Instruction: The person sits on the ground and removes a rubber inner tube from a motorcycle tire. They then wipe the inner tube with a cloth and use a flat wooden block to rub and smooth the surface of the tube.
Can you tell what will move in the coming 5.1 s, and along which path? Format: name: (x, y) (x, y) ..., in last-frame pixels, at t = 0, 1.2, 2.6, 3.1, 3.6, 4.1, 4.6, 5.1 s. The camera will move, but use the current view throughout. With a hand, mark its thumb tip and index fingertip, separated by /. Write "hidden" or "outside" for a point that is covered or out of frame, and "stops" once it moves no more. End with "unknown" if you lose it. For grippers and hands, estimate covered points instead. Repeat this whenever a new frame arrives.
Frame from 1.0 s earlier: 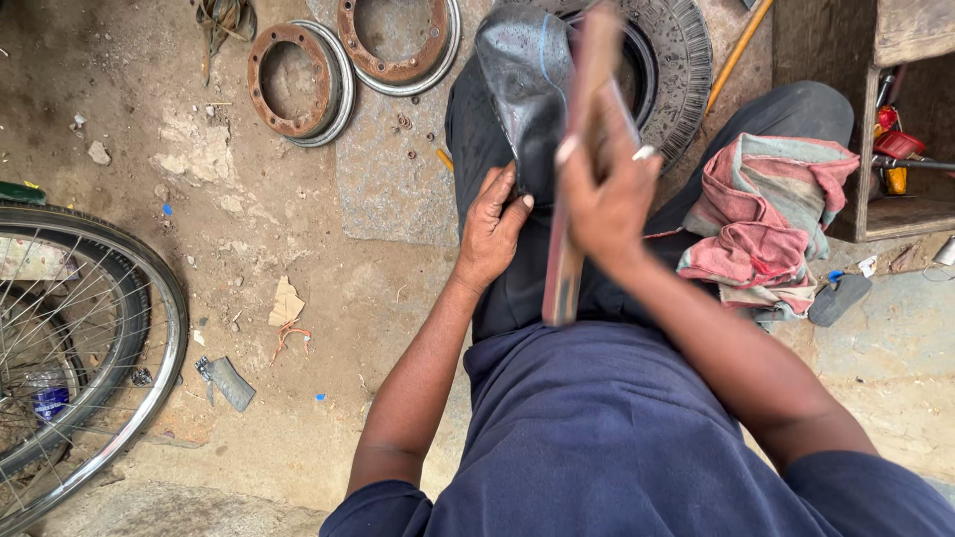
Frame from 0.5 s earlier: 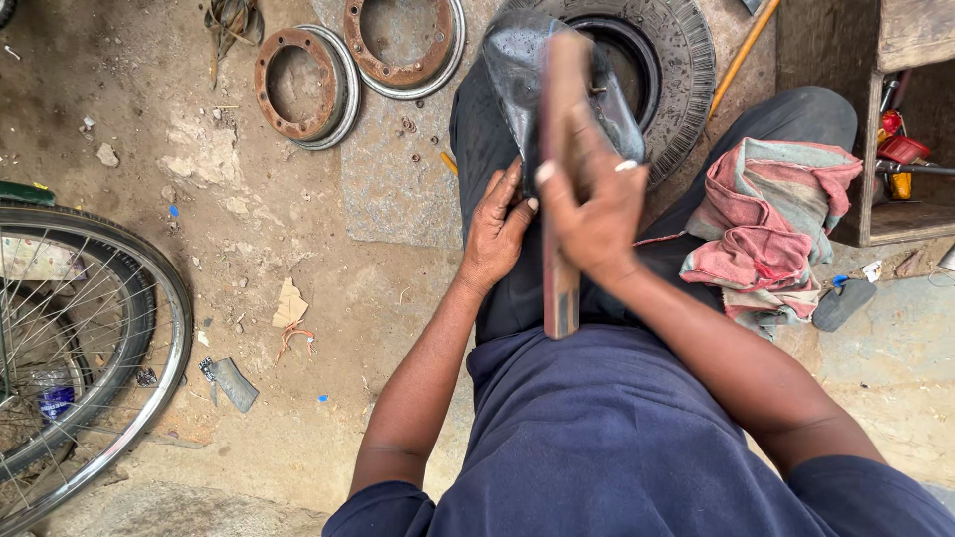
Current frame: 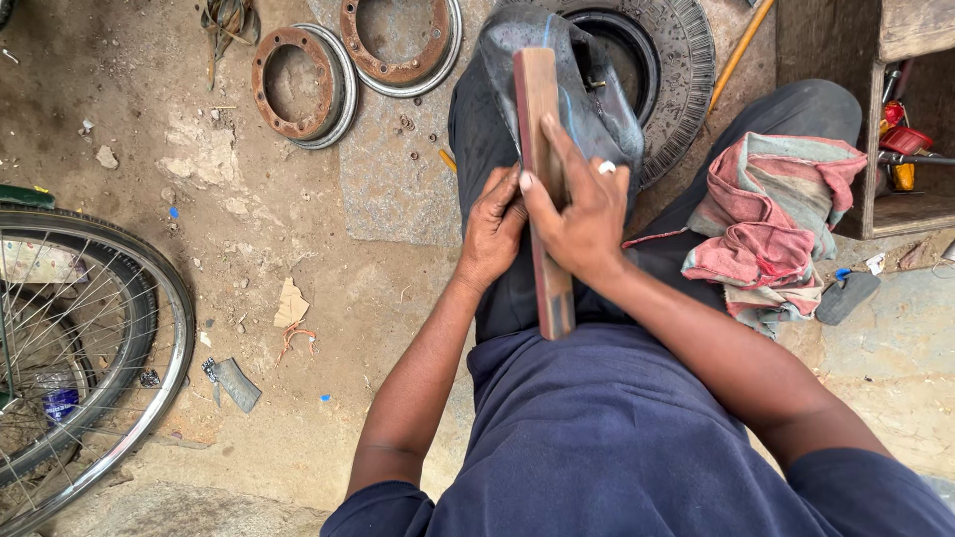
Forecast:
flat wooden block: (545, 194) (599, 104) (595, 89) (614, 89) (625, 80) (606, 83) (582, 131) (573, 166)
black rubber inner tube: (537, 90) (545, 96) (543, 94) (546, 98) (548, 101) (539, 110) (522, 108) (525, 102)
left hand: (530, 199)/(531, 157) (537, 195)/(527, 196) (534, 194)/(533, 172) (529, 200)/(535, 177) (530, 205)/(534, 167) (524, 203)/(528, 174) (512, 212)/(519, 194) (516, 208)/(529, 176)
right hand: (538, 158)/(567, 98) (594, 53)/(643, 13) (605, 36)/(629, 31) (626, 26)/(645, 27) (639, 15)/outside (605, 44)/outside (570, 91)/(617, 31) (560, 129)/(604, 67)

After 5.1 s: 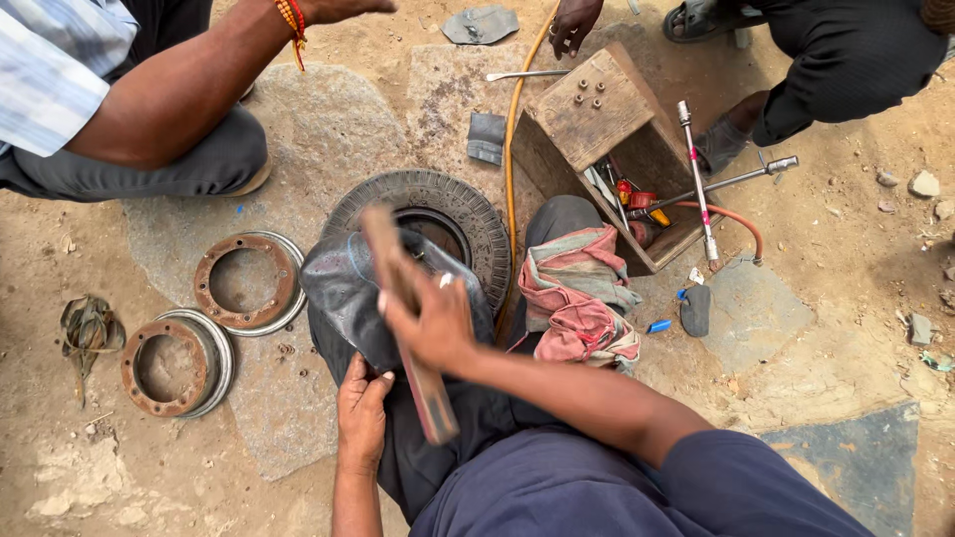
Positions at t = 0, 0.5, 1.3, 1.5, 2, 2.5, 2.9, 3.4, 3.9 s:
flat wooden block: (409, 324) (411, 331) (398, 262) (405, 357) (391, 362) (393, 358) (408, 328) (400, 341) (418, 313)
left hand: (390, 373)/(391, 344) (388, 372)/(387, 347) (391, 370)/(390, 367) (389, 369)/(390, 358) (395, 369)/(394, 354) (391, 370)/(391, 343) (388, 369)/(390, 351) stops
right hand: (384, 304)/(397, 253) (390, 321)/(395, 270) (383, 246)/(401, 204) (384, 345)/(387, 295) (378, 346)/(374, 297) (380, 357)/(372, 305) (394, 312)/(397, 270) (384, 325)/(386, 283) (401, 297)/(405, 254)

